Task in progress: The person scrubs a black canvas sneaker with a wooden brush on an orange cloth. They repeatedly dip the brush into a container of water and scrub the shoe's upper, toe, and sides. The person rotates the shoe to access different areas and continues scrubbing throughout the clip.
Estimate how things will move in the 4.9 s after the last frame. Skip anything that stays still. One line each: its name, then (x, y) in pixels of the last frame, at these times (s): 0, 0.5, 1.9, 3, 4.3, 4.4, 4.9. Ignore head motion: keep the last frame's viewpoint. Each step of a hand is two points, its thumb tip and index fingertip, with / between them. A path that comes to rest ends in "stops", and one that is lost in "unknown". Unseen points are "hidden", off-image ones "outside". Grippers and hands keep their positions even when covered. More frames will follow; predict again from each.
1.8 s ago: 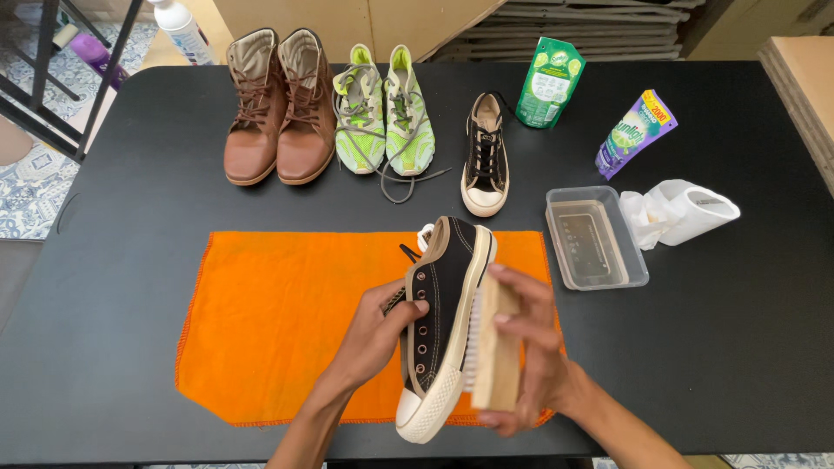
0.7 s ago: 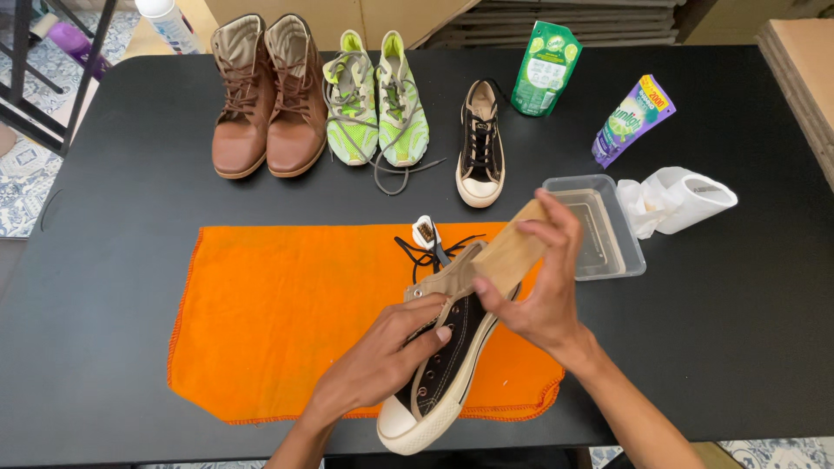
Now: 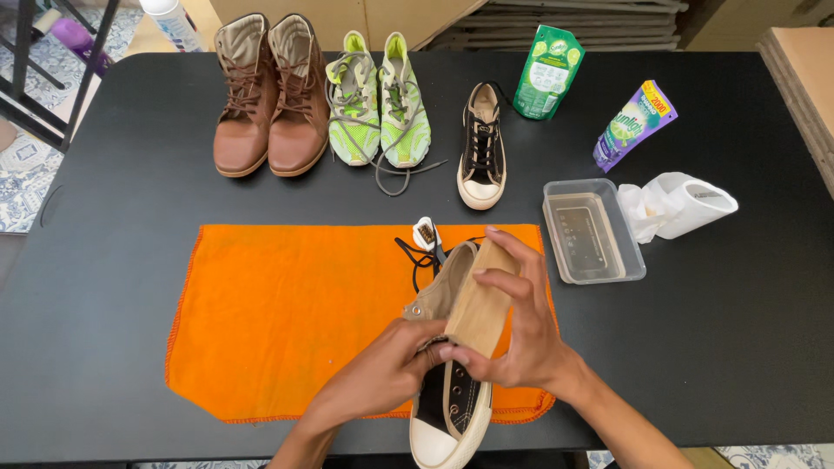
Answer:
unlaced black canvas sneaker: (450, 362) (444, 318) (449, 338) (450, 339) (454, 353) (462, 356) (456, 351)
wooden brush with white bristles: (482, 300) (524, 240) (477, 258) (473, 264) (452, 326) (460, 297) (482, 272)
left hand: (453, 345)/(428, 365) (398, 358)/(447, 340) (433, 302)/(427, 297) (430, 271)/(420, 281) (412, 269)/(445, 299) (408, 268)/(437, 294) (400, 263)/(432, 288)
right hand: (449, 350)/(480, 277) (535, 254)/(529, 212) (485, 261)/(477, 233) (493, 267)/(476, 240) (430, 390)/(430, 312) (435, 351)/(439, 282) (452, 316)/(458, 258)

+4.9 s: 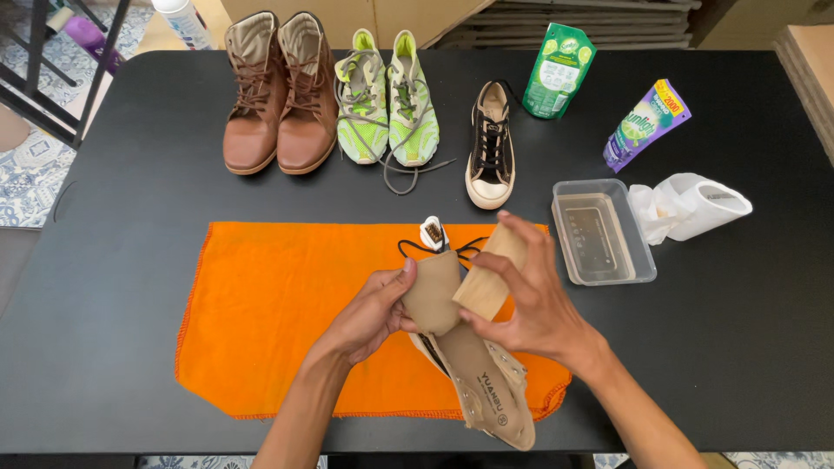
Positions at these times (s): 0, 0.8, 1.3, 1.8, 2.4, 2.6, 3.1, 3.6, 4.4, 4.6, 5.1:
wooden brush with white bristles: (493, 272) (486, 274) (496, 273) (493, 278) (482, 274) (487, 285) (463, 316) (459, 307) (475, 291) (489, 288) (522, 264)
left hand: (410, 263)/(441, 288) (411, 259)/(440, 290) (409, 259)/(420, 299) (406, 272)/(439, 297) (416, 273)/(446, 318) (417, 270)/(448, 316) (426, 275)/(444, 319) (435, 283)/(454, 324) (427, 276)/(454, 310) (424, 273)/(459, 307) (420, 271)/(455, 304)
right hand: (461, 316)/(469, 259) (452, 314)/(466, 263) (463, 315)/(479, 262) (465, 334)/(486, 258) (444, 317)/(471, 257) (453, 335)/(477, 266) (428, 379)/(446, 302) (418, 367)/(449, 291) (432, 337)/(462, 275) (445, 339)/(476, 273) (474, 300)/(512, 245)

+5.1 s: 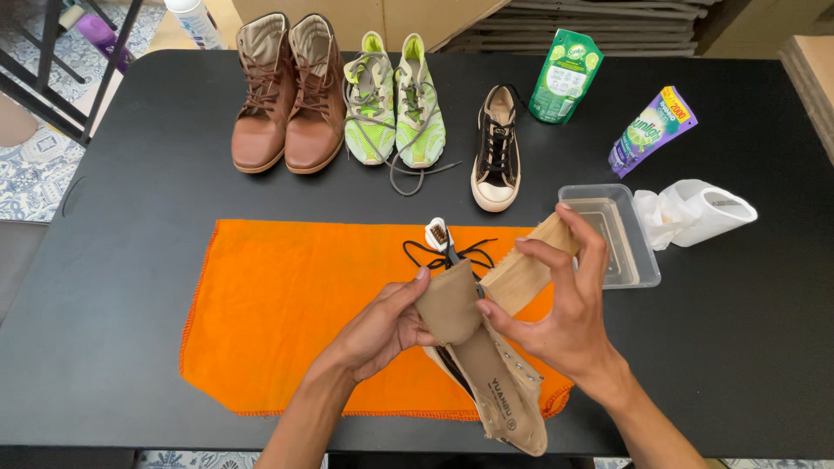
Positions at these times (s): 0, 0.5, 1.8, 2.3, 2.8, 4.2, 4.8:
wooden brush with white bristles: (529, 264) (532, 261) (457, 348) (493, 288) (509, 276) (492, 289) (485, 286)
right hand: (480, 299)/(520, 245) (485, 295)/(526, 239) (421, 405)/(437, 334) (451, 326)/(480, 270) (464, 315)/(497, 259) (458, 334)/(480, 275) (466, 346)/(490, 264)

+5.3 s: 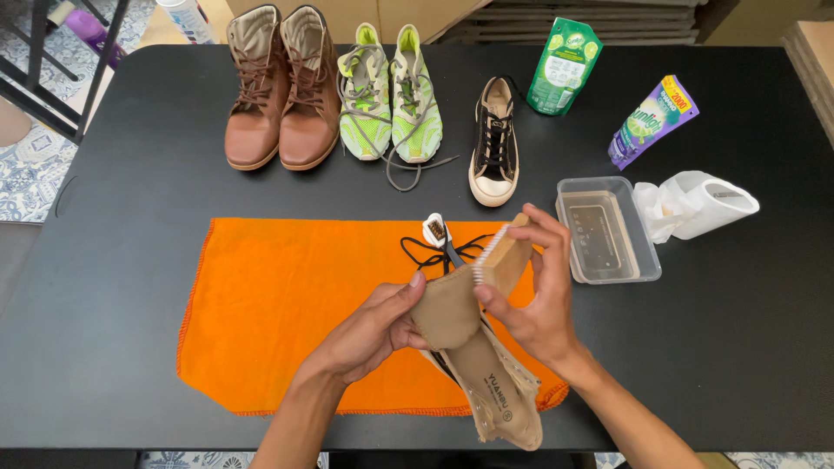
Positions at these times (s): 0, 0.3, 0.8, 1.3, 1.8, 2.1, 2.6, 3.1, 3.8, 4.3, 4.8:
wooden brush with white bristles: (503, 258) (496, 265) (503, 265) (459, 314) (475, 298) (462, 314) (450, 322) (468, 312) (505, 271) (502, 271) (498, 262)
left hand: (419, 281)/(461, 310) (424, 279)/(466, 311) (428, 277)/(468, 297) (429, 278)/(448, 310) (431, 277)/(464, 304) (430, 277)/(454, 309) (435, 279)/(446, 314) (427, 275)/(451, 312) (419, 274)/(458, 299) (429, 273)/(463, 311) (436, 275)/(466, 316)
right hand: (477, 293)/(514, 232) (463, 310)/(505, 242) (465, 303)/(509, 241) (423, 374)/(446, 304) (431, 348)/(469, 284) (424, 369)/(455, 304) (414, 378)/(435, 306) (442, 382)/(459, 296) (482, 323)/(504, 248) (494, 322)/(510, 245) (479, 295)/(510, 237)

